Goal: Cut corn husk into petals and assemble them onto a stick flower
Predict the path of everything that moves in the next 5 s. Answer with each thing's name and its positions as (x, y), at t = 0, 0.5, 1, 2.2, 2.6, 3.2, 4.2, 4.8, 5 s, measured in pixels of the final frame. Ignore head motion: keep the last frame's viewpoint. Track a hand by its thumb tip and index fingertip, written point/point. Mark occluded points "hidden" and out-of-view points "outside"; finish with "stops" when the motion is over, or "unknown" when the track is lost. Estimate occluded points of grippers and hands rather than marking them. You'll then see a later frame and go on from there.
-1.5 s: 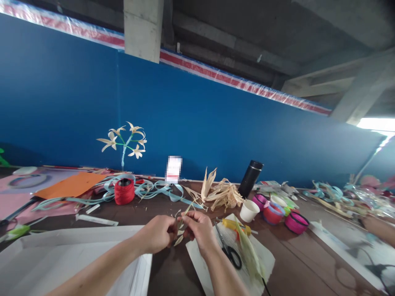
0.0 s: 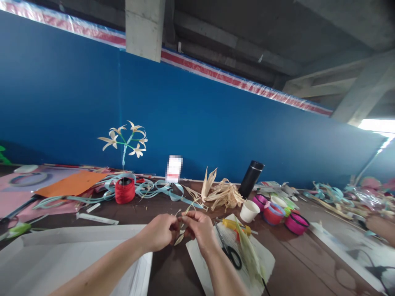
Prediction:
left hand: (174, 235)/(177, 238) (185, 221)/(185, 226) (187, 225)/(185, 229) (187, 220)/(187, 229) (186, 219)/(187, 229) (187, 221)/(186, 231) (182, 222)/(181, 227) stops
right hand: (183, 216)/(183, 215) (189, 212)/(187, 211) (189, 210)/(189, 211) (189, 210)/(188, 212) (187, 211)/(187, 213) (186, 212)/(186, 213) (182, 215)/(180, 220) stops

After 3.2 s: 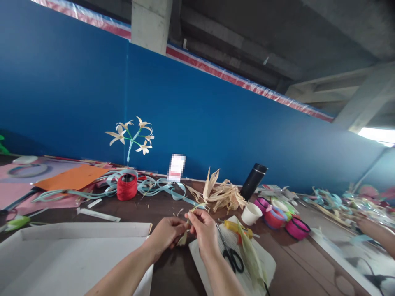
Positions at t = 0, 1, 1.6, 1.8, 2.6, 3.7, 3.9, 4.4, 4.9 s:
right hand: (190, 212)/(190, 214) (186, 215)/(184, 220) (186, 216)/(182, 216) (185, 216)/(182, 216) (186, 217)/(181, 216) (191, 213)/(186, 212) (189, 215)/(186, 216) (188, 215)/(189, 222) (190, 214)/(192, 221)

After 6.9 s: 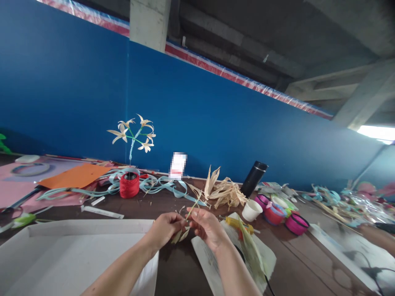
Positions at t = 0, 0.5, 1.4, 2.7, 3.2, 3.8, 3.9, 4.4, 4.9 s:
left hand: (189, 220)/(185, 229) (189, 220)/(185, 229) (186, 224)/(181, 228) (182, 221)/(179, 230) (183, 220)/(179, 226) (188, 220)/(192, 220) (187, 220)/(192, 220) (179, 222)/(191, 219) (183, 220)/(187, 222)
right hand: (193, 213)/(189, 209) (189, 215)/(187, 217) (190, 221)/(184, 221) (192, 219)/(187, 218) (187, 220)/(184, 219) (188, 218)/(189, 219) stops

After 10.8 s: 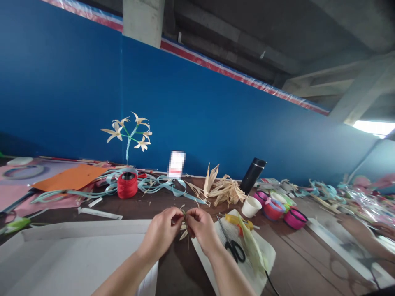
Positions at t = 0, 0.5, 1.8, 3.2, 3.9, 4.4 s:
thin stick with corn husk flower piece: (185, 221) (184, 220) (185, 219) (184, 215) (186, 212) (186, 210)
right hand: (186, 215)/(186, 219) (185, 218)/(184, 221) (186, 217)/(186, 220) (187, 216)/(187, 214) (188, 214)/(188, 212) (189, 213)/(189, 211)

